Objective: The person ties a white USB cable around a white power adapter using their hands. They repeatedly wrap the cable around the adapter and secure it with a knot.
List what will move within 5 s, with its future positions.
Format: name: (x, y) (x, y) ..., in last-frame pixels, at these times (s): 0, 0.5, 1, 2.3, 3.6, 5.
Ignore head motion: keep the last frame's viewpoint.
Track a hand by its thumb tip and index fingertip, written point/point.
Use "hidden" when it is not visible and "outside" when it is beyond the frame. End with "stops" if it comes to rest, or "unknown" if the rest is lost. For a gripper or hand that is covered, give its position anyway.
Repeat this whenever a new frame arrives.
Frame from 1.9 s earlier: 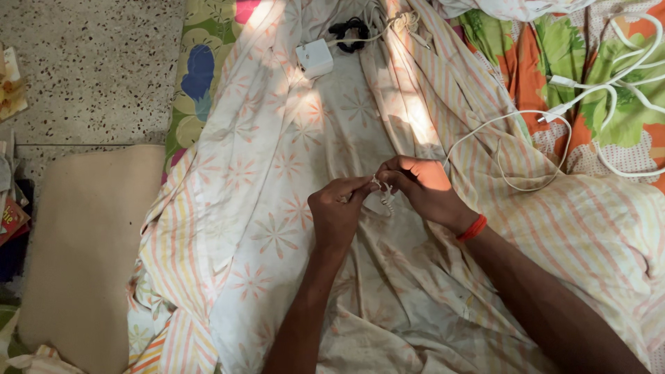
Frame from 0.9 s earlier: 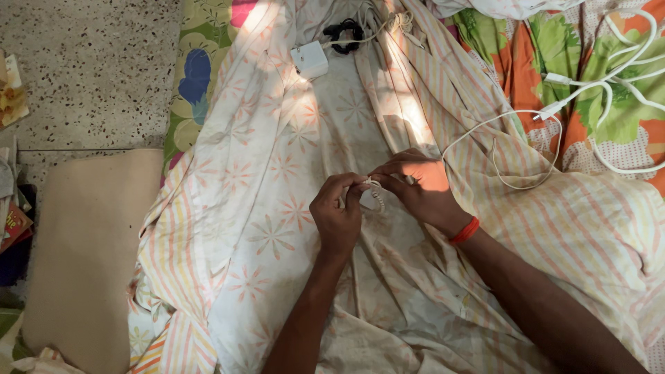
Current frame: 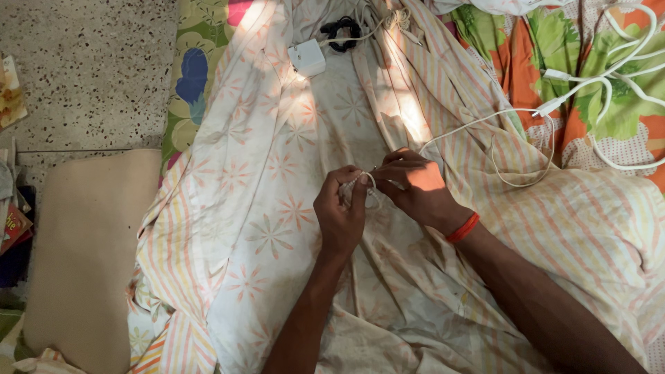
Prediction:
left hand: (363, 178)/(358, 174) (355, 173)/(352, 173) (345, 170)/(345, 173) (368, 179)/(367, 179) (362, 183)/(369, 173) (358, 182)/(362, 169)
right hand: (377, 187)/(374, 172) (371, 194)/(375, 174) (373, 185)/(382, 175) (378, 194)/(383, 184) (383, 175)/(386, 174) (369, 186)/(385, 195)

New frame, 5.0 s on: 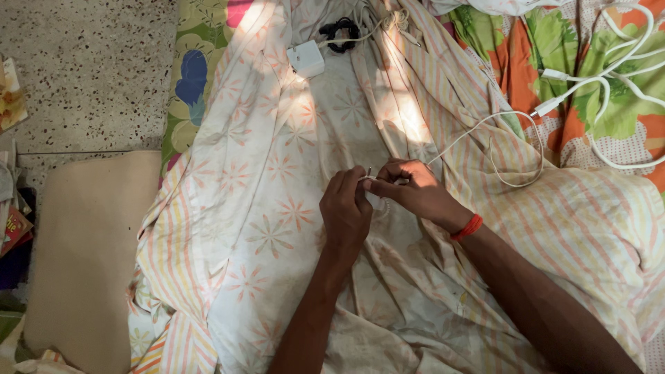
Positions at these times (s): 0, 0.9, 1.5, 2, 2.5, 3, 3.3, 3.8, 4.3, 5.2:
white power adapter with thin white USB cable: (374, 195) (367, 188) (362, 187) (367, 193) (373, 195) (371, 199) (372, 199) (365, 197) stops
left hand: (357, 182)/(361, 170) (343, 170)/(339, 162) (337, 170)/(331, 164) (358, 181)/(353, 175) (370, 184)/(366, 178) (364, 190)/(365, 185) (370, 192)/(370, 186) (359, 179)/(353, 178) (350, 182)/(346, 182) (353, 176)/(352, 175)
right hand: (368, 186)/(384, 195) (507, 108)/(475, 145) (658, 76)/(626, 92) (389, 171)/(378, 161) (387, 177)/(375, 173) (377, 186)/(371, 183) (382, 192)/(377, 183) (378, 187)/(373, 178) (361, 199)/(364, 177) (365, 184)/(364, 177)

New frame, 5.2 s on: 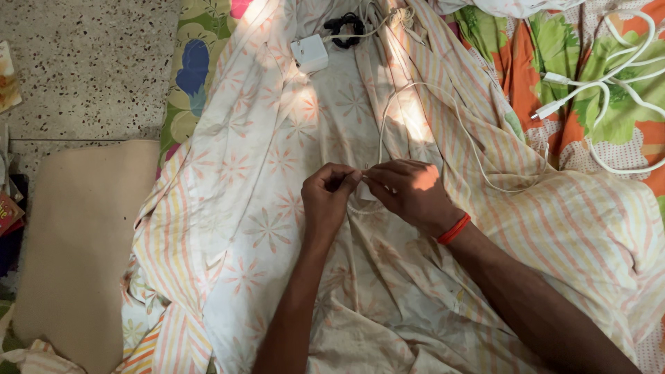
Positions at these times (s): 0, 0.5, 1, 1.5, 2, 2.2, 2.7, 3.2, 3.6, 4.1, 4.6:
left hand: (357, 174)/(356, 173) (347, 176)/(354, 166) (356, 176)/(358, 168) (353, 180)/(361, 171) (333, 171)/(338, 164) (335, 172)/(340, 163) (333, 170)/(333, 164) (352, 176)/(349, 171) (359, 180)/(361, 174) (362, 183)/(365, 176) (367, 187)/(372, 178)
right hand: (369, 182)/(369, 175) (373, 177)/(371, 172) (379, 177)/(372, 179) (377, 178)/(371, 179) (437, 127)/(429, 141) (510, 91)/(482, 122) (660, 100)/(622, 73) (403, 160)/(395, 154) (376, 169)/(382, 164) (380, 177)/(379, 171) (379, 177)/(379, 180)

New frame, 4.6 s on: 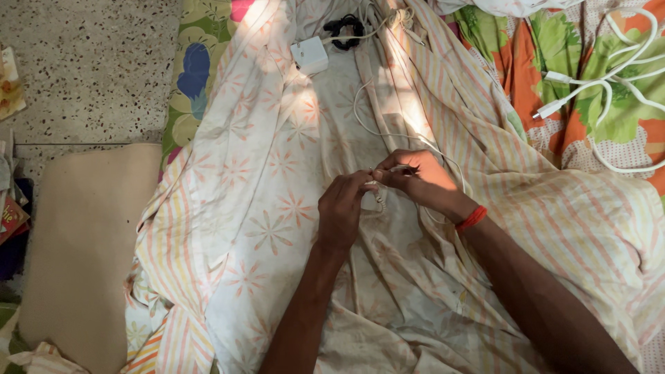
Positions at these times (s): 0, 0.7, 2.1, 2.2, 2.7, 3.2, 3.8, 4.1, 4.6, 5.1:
white power adapter with thin white USB cable: (372, 195) (369, 193) (369, 196) (369, 195) (366, 200) (365, 197) (381, 209) (383, 215) (374, 211) (369, 207)
left hand: (364, 186)/(369, 178) (356, 181)/(361, 172) (367, 176)/(363, 173) (366, 176)/(364, 172) (365, 179)/(366, 176) (362, 182)/(364, 175) (373, 195)/(380, 188) (374, 200)/(383, 192) (359, 197)/(367, 190) (354, 189)/(359, 184)
right hand: (377, 177)/(377, 179) (374, 177)/(371, 178) (371, 184)/(370, 183) (369, 184)/(370, 181) (372, 205)/(368, 196) (374, 199)/(367, 194) (420, 150)/(412, 150) (501, 93)/(505, 90) (595, 66)/(609, 64) (441, 141)/(443, 124)

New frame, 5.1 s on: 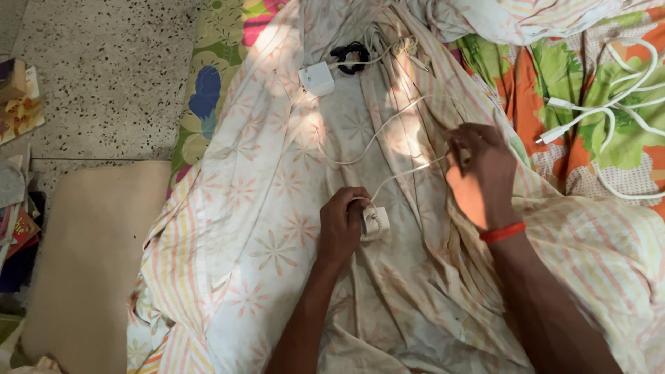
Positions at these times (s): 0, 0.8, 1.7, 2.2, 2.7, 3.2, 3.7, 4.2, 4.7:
white power adapter with thin white USB cable: (374, 219) (376, 216) (373, 216) (373, 215) (369, 215) stops
left hand: (360, 201)/(365, 196) (370, 202)/(368, 193) (364, 201)/(366, 192) (365, 198)/(366, 192) (358, 198)/(362, 192) (363, 192)/(358, 185) (359, 194)/(363, 182) (358, 198)/(365, 186) (366, 193)/(366, 186)
right hand: (447, 156)/(448, 140) (387, 198)/(382, 193) (385, 200)/(377, 194) (380, 196)/(378, 191) (377, 199)/(375, 195) (372, 205)/(370, 198) (368, 216)/(371, 200) (376, 211)/(368, 194) (381, 205)/(390, 165)

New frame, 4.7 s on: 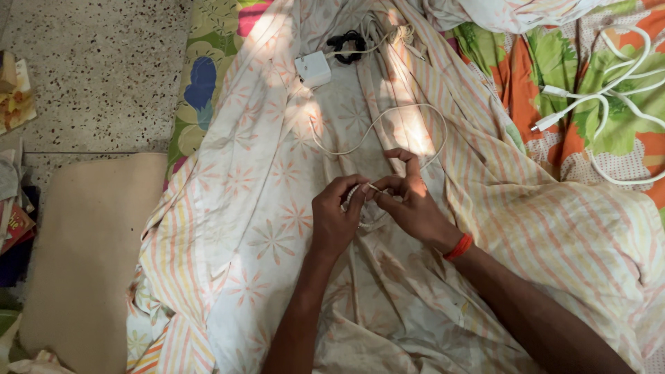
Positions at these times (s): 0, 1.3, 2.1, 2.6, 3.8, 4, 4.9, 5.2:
left hand: (363, 186)/(363, 178) (360, 188)/(359, 179) (354, 202)/(367, 187) (343, 189)/(348, 180) (362, 190)/(363, 184) (359, 187)/(362, 181) (365, 191)/(367, 185) (361, 186)/(362, 184)
right hand: (378, 197)/(387, 157) (366, 200)/(375, 193) (424, 162)/(417, 173) (596, 83)/(560, 71) (378, 187)/(374, 179) (376, 183)/(374, 175) (370, 197)/(379, 206) (372, 192)/(376, 191)

